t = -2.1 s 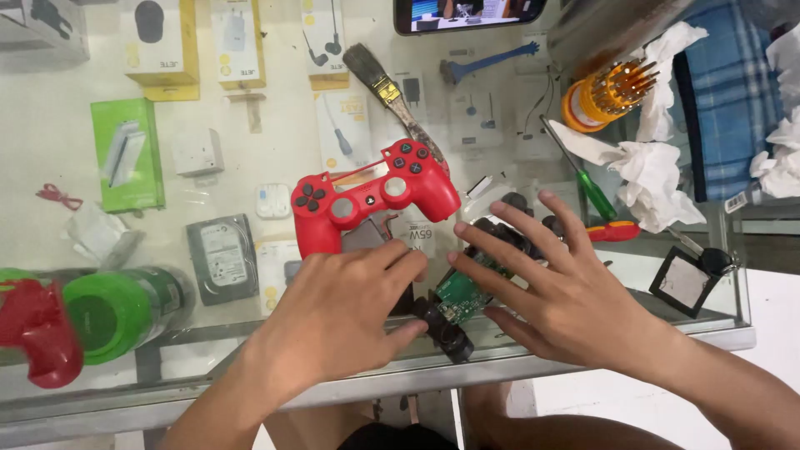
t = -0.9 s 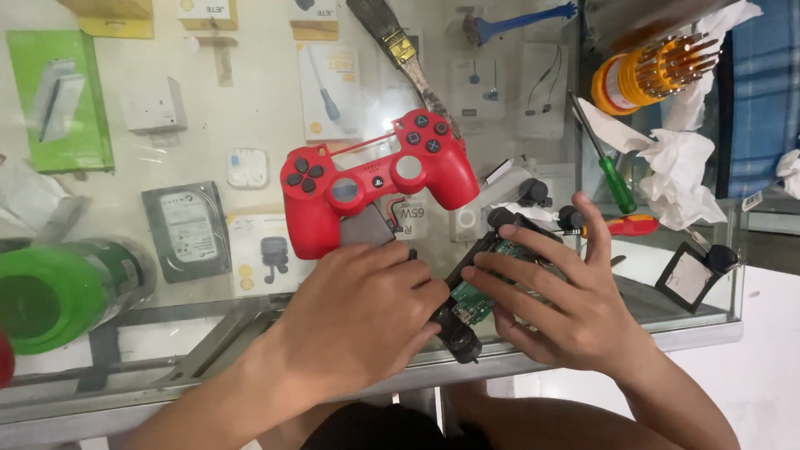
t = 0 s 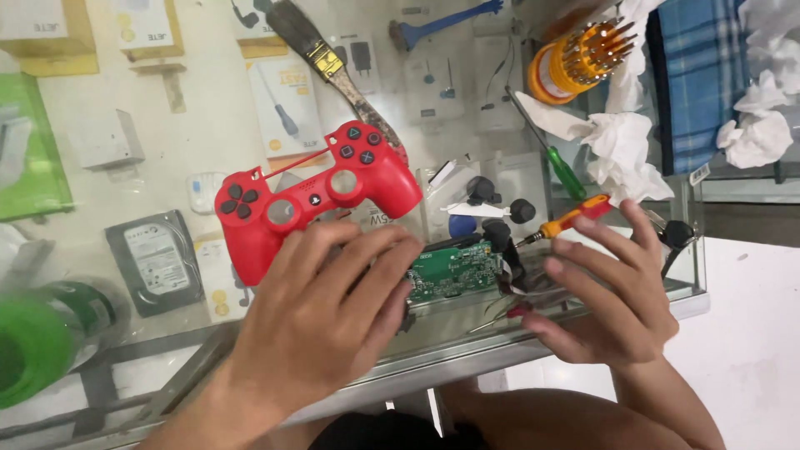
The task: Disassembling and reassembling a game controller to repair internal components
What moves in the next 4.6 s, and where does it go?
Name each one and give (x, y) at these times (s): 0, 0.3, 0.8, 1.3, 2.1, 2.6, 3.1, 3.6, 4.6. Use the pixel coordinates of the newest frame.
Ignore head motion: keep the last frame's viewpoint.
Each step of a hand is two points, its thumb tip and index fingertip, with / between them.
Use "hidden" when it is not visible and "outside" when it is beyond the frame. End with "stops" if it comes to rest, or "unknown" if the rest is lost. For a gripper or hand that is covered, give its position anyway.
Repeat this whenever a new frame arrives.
controller circuit board assembly: (448, 271) (482, 268) (477, 266) (473, 268) (470, 265) (468, 277) stops
crumpled white tissue: (621, 155) (621, 155) (621, 155) (621, 155) (621, 155) (621, 155) (729, 105) (675, 45) (645, 49)
left hand: (406, 274)/(413, 240) (468, 304)/(457, 243) (451, 286)/(447, 246) (456, 289)/(446, 248) (455, 286)/(443, 241) (484, 304)/(466, 247) (486, 315)/(470, 268) (481, 313)/(468, 265) (460, 301)/(436, 253)
right hand: (526, 323)/(551, 267) (555, 328)/(568, 284) (506, 293)/(522, 275) (509, 289)/(522, 278) (516, 338)/(523, 278) (666, 177)/(723, 128) outside (714, 80)/(697, 77) (681, 75)/(658, 68)

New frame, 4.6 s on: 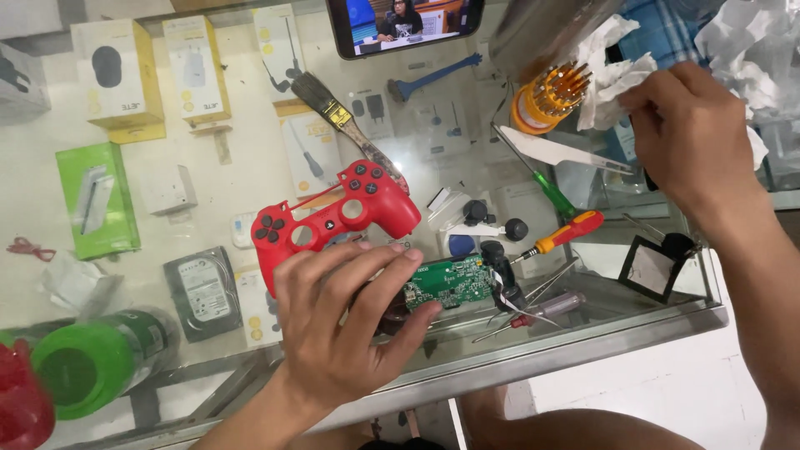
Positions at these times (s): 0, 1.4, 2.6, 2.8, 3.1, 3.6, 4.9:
crumpled white tissue: (616, 82) (636, 80) stops
left hand: (436, 298)/(414, 259) (339, 71)/outside (357, 58)/outside (354, 54)/(310, 5) (350, 54)/(309, 5) (355, 43)/outside (311, 54)/outside
right hand: (651, 102)/(629, 98) (441, 16)/outside (450, 2)/outside (450, 0)/(464, 11) (457, 4)/(449, 12) outside/(419, 10) (437, 25)/outside

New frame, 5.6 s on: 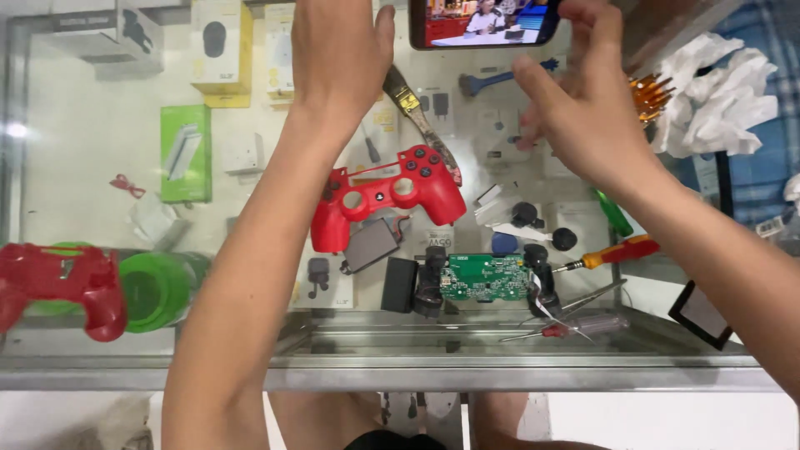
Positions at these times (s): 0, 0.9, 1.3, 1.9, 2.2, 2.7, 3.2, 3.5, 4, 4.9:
black controller touchpad: (399, 285) (399, 285) (399, 285) (416, 361) (476, 399) (481, 355) (477, 365) (477, 384) (468, 400) (569, 301)
left hand: (381, 9)/outside (347, 218)/(318, 144) (385, 322)/(386, 252) (399, 382)/(429, 349) (461, 423)/(480, 384) (467, 372)/(442, 370) (466, 372)/(427, 376) (462, 388)/(421, 383) (455, 408)/(420, 402) (409, 260)/(419, 228)
right hand: (523, 64)/(556, 23) (469, 309)/(469, 280) (499, 374)/(503, 363) (501, 387)/(506, 364) (489, 406)/(491, 372) (491, 393)/(506, 348) (474, 405)/(502, 376) (513, 392)/(518, 396) (484, 407)/(481, 384) (577, 312)/(592, 296)

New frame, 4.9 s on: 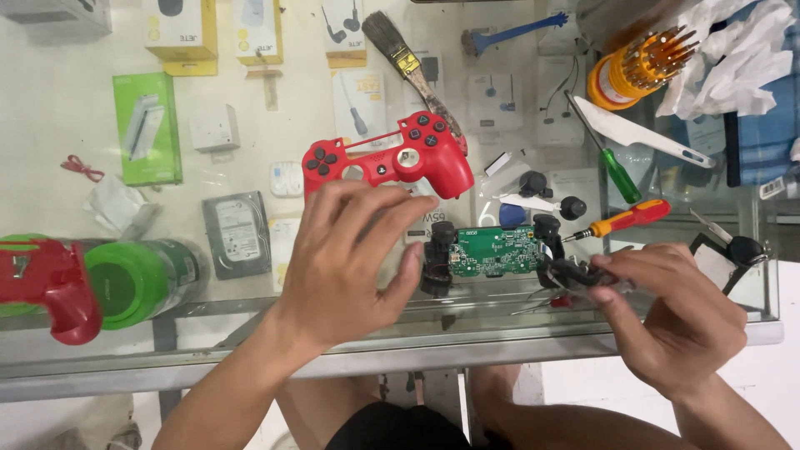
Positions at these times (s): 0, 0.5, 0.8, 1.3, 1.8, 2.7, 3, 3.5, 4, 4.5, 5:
red controller front shell: (381, 166) (381, 166) (381, 166) (387, 168) (345, 151) (264, 132) stops
controller circuit board assembly: (492, 251) (492, 251) (492, 251) (492, 251) (492, 251) (492, 251) (498, 252) (496, 252) (497, 252) (479, 239) (472, 241)
black controller touchpad: (580, 275) (607, 260) (672, 292) (688, 303) (708, 306) (750, 313) (758, 309) (698, 281) outside outside (763, 261)
left hand: (422, 242)/(432, 207) (498, 285)/(493, 226) (553, 281)/(552, 203) (409, 194)/(387, 124) (365, 177)/(339, 109) (514, 283)/(513, 202) (497, 279)/(505, 220) (496, 273)/(510, 220) (499, 269)/(509, 219) (483, 254)/(494, 209) (460, 255)/(477, 215)
right hand: (593, 287)/(608, 269) (617, 272)/(633, 255) (679, 292)/(696, 286) (685, 304)/(703, 294) unknown

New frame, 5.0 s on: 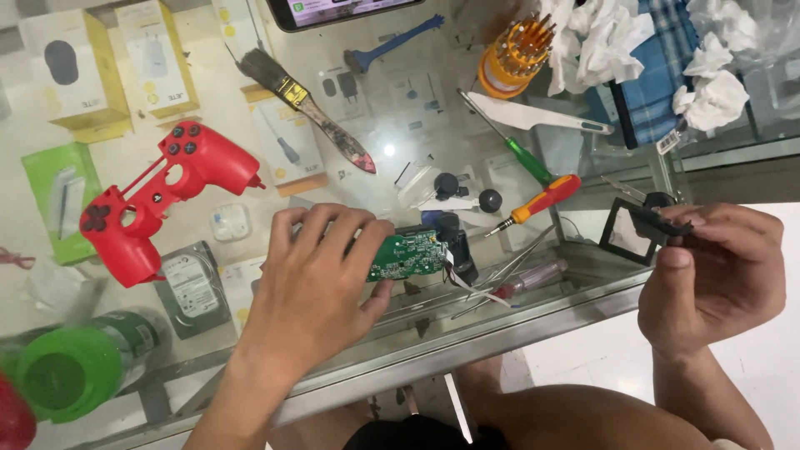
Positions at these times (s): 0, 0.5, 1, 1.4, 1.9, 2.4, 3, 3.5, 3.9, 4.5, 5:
controller circuit board assembly: (400, 255) (417, 260) (451, 290) (438, 276) (439, 262) (430, 258) (427, 266) (424, 269) (427, 270) (430, 279) (431, 287)
black controller touchpad: (658, 224) (626, 229) (607, 237) (597, 252) (566, 235) (515, 216) (478, 248) (451, 255) (480, 245) (490, 245) (453, 242)
left hand: (384, 275)/(386, 234) (384, 276)/(395, 249) (441, 296)/(439, 298) (431, 281)/(427, 277) (400, 271)/(410, 241) (408, 250)/(414, 255) (421, 270)/(415, 278) (417, 272)/(416, 279) (410, 274)/(412, 283) (421, 292)/(414, 300) (427, 296)/(419, 301)
right hand: (680, 250)/(700, 230) (649, 247)/(666, 226) (631, 251)/(646, 230) (611, 259)/(618, 245) (586, 247)/(601, 229) (536, 229)/(534, 210) (500, 269)/(497, 254) (473, 280)/(484, 273) (501, 267)/(505, 252) (519, 254)/(515, 224) (477, 250)/(469, 228)

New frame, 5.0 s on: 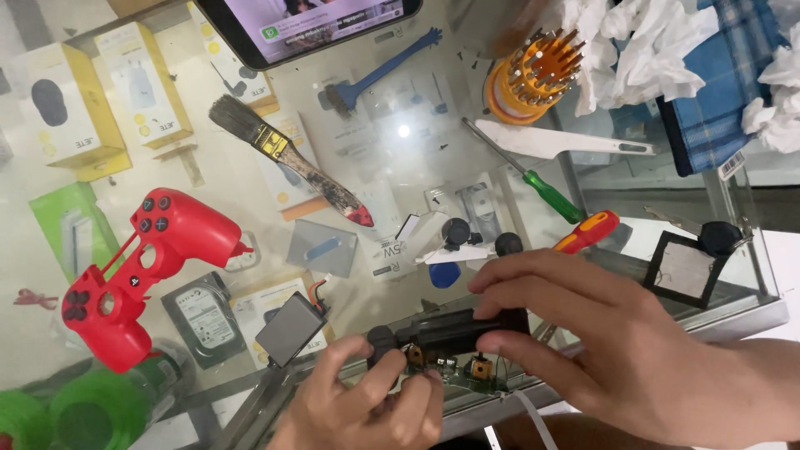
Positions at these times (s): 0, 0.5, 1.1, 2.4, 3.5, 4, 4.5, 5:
red controller front shell: (134, 279) (134, 279) (134, 279) (134, 279) (134, 279) (83, 285) (350, 341) (386, 366)
controller circuit board assembly: (444, 352) (441, 354) (440, 347) (450, 322) (419, 382) stops
black controller touchpad: (462, 331) (454, 330) (477, 298) (525, 234) (569, 242) (549, 277) (539, 290) (376, 380)
left hand: (438, 375)/(428, 385) (436, 372)/(426, 387) (435, 375)/(426, 390) (423, 336)/(426, 305) (171, 294)/(15, 241) (91, 332)/outside (326, 340)/(250, 304) (368, 361)/(288, 312)
right hand: (492, 343)/(482, 313) (476, 345)/(472, 316) (522, 332)/(507, 319) (560, 259)/(562, 217) (598, 272)/(635, 234) (590, 276)/(561, 242) (578, 300)/(558, 246) (428, 401)/(406, 335)

